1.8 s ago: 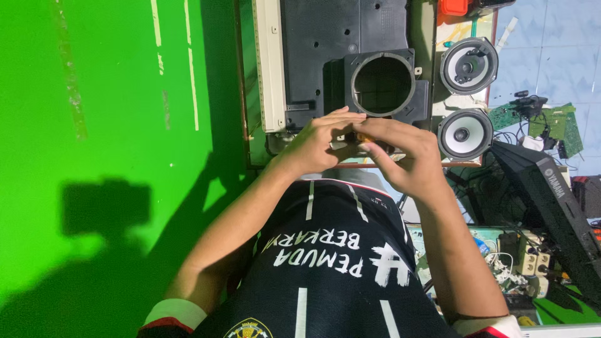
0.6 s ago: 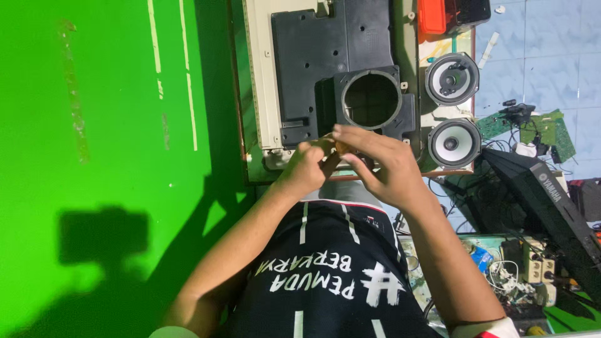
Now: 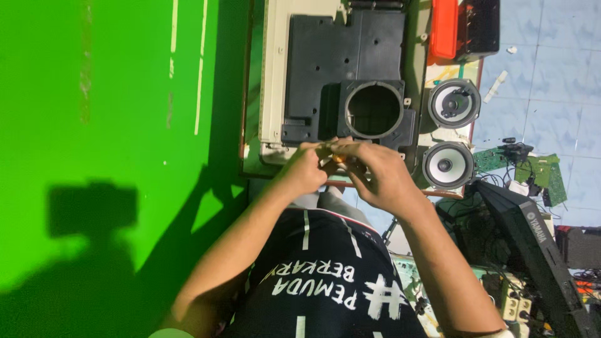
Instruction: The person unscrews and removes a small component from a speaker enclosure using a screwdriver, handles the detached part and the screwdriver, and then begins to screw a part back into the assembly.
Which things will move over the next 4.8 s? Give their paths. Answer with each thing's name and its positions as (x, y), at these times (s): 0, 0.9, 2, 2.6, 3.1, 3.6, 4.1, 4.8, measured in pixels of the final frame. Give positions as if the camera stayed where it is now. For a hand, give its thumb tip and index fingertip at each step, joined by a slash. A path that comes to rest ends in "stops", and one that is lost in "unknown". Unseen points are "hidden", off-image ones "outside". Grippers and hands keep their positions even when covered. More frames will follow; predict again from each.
long screwdriver with orange and black handle: (337, 159) (353, 151) (354, 147) (354, 147) (359, 153) (355, 151) (356, 156) (373, 154)
left hand: (337, 163)/(349, 144) (348, 154)/(354, 146) (344, 154)/(355, 146) (337, 155)/(348, 153) (344, 160)/(356, 152) (353, 158)/(357, 149) (354, 162)/(349, 161) (351, 159)/(358, 150)
right hand: (345, 165)/(335, 147) (362, 157)/(349, 136) (358, 155)/(346, 136) (359, 152)/(354, 140) (359, 165)/(352, 142) (353, 160)/(350, 140) (353, 164)/(348, 151) (383, 161)/(384, 140)

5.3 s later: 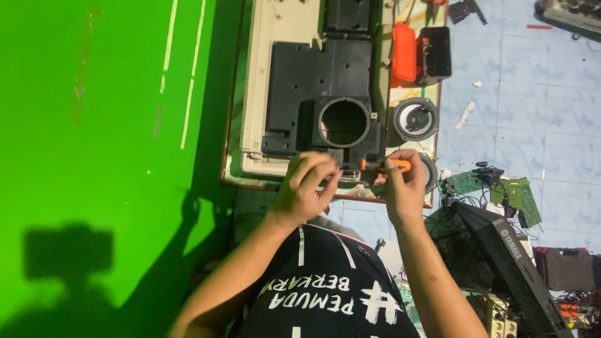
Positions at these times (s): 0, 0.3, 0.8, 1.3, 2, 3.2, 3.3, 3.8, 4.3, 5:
long screwdriver with orange and black handle: (374, 165) (341, 164) (331, 132) (373, 137) (528, 161) outside outside (554, 8) outside (438, 1)
left hand: (336, 176)/(331, 173) (325, 169)/(333, 165) (337, 136)/(343, 152) (378, 145)/(372, 159) (540, 175)/(517, 182) outside outside (572, 7)/(561, 28) (518, 1)/outside outside
right hand: (386, 160)/(390, 157) (382, 179)/(383, 177) (377, 168)/(369, 177) (446, 193)/(428, 196) outside/(596, 285) outside outside outside outside outside

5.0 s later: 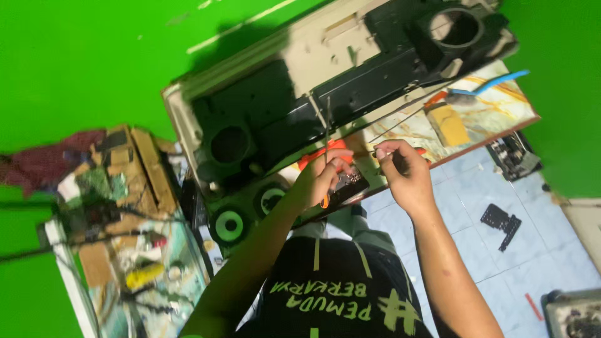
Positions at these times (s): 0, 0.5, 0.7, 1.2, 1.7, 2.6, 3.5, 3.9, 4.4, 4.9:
long screwdriver with orange and black handle: (327, 156) (333, 175) (331, 184) (341, 230) hidden hidden (362, 168) (362, 172) (355, 170) (356, 174)
left hand: (336, 162)/(350, 156) (337, 186)/(342, 183) (337, 187)/(340, 187) (343, 186)/(344, 186) (343, 187)/(342, 185) (343, 187)/(343, 186) (352, 172)/(352, 164) (354, 170)/(348, 162) (334, 175)/(326, 174) (342, 180)/(337, 177)
right hand: (380, 154)/(379, 151) (359, 177)/(355, 170) (355, 186)/(353, 183) (354, 184)/(355, 185) (353, 184)/(354, 184) (351, 186)/(352, 183) (362, 170)/(356, 171) (357, 169)/(354, 168) (353, 174)/(355, 163) (355, 161)/(345, 146)

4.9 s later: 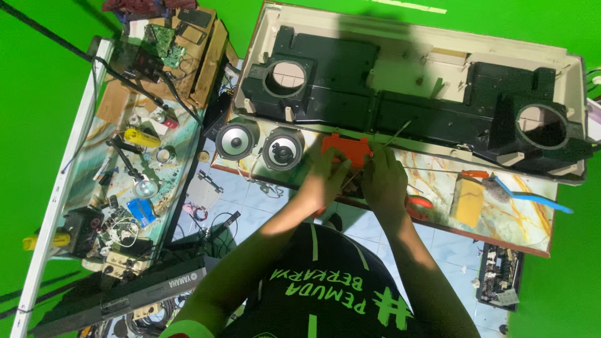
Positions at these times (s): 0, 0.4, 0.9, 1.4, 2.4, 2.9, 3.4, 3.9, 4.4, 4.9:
long screwdriver with orange and black handle: (362, 170) (384, 187) (301, 172) (216, 171) (212, 79) (165, 45) (192, 51) (239, 17) (251, 24) (229, 40)
small metal screw: hidden hidden (208, 174) (123, 205) hidden hidden hidden hidden outside (281, 10)
left hand: (347, 165)/(345, 161) (318, 166)/(319, 160) (202, 181)/(207, 173) (117, 204)/(123, 198) (106, 85)/(113, 78) (110, 25)/(119, 21) (136, 1)/outside outside outside (278, 2)/(286, 11)
right hand: (369, 159)/(371, 141) (348, 153)/(344, 149) (251, 166)/(248, 159) (176, 168)/(169, 167) (172, 69)/(170, 65) (144, 20)/(148, 18) (180, 22)/(183, 18) outside outside (267, 4)/(273, 10)

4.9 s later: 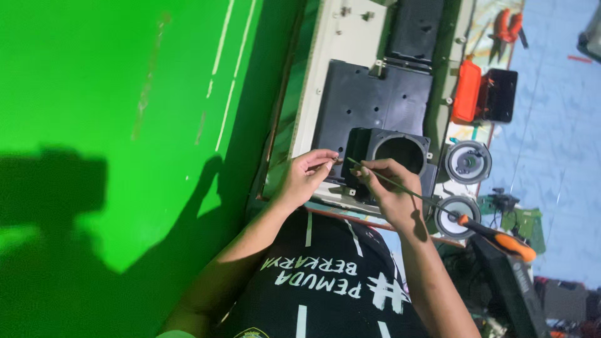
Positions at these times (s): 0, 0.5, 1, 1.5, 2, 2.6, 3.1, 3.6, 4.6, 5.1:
long screwdriver with orange and black handle: (444, 209) (432, 220) (429, 215) (417, 213) (415, 215) (402, 210) (381, 201) (376, 198) (373, 194) (372, 193)
small metal screw: (338, 161) (351, 159) (347, 158) (342, 160) (338, 159) (341, 172) hidden hidden hidden hidden
left hand: (330, 164)/(336, 155) (341, 162)/(351, 153) (337, 162)/(346, 153) (334, 163)/(343, 156) (331, 160)/(339, 150) (328, 170)/(332, 160) (320, 180)/(329, 169) (320, 179)/(331, 167) stops
right hand: (364, 171)/(363, 166) (365, 171)/(366, 168) (358, 168)/(359, 166) (350, 168)/(352, 164) (350, 170)/(353, 167) (348, 183)/(352, 176) (342, 187)/(344, 183) stops

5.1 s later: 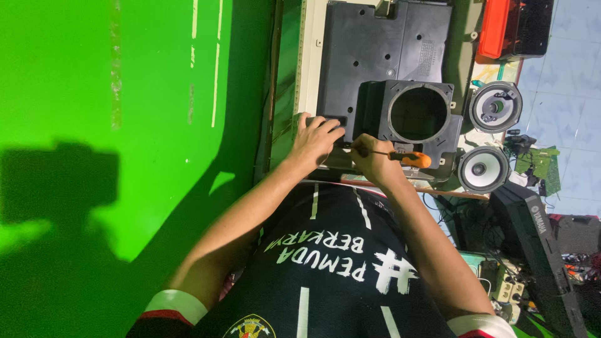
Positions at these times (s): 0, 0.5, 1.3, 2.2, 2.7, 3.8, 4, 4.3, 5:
long screwdriver with orange and black handle: (392, 155) (387, 153) (377, 157) (375, 153) (369, 159) (364, 154) (371, 157) (366, 158) hidden
left hand: (327, 144)/(342, 132) (326, 145)/(341, 132) (379, 170)/(391, 147) (365, 160)/(367, 136) (369, 170)/(370, 143) (354, 161)/(359, 137) (363, 164)/(371, 148) (359, 163)/(369, 136) (363, 163)/(367, 149)
right hand: (354, 150)/(354, 148) (352, 152)/(353, 147) (350, 163)/(348, 150) (377, 166)/(385, 148) (387, 169)/(375, 149) (366, 167)/(371, 151) (373, 171)/(374, 149) (377, 170)/(369, 152) (372, 168)/(370, 155)

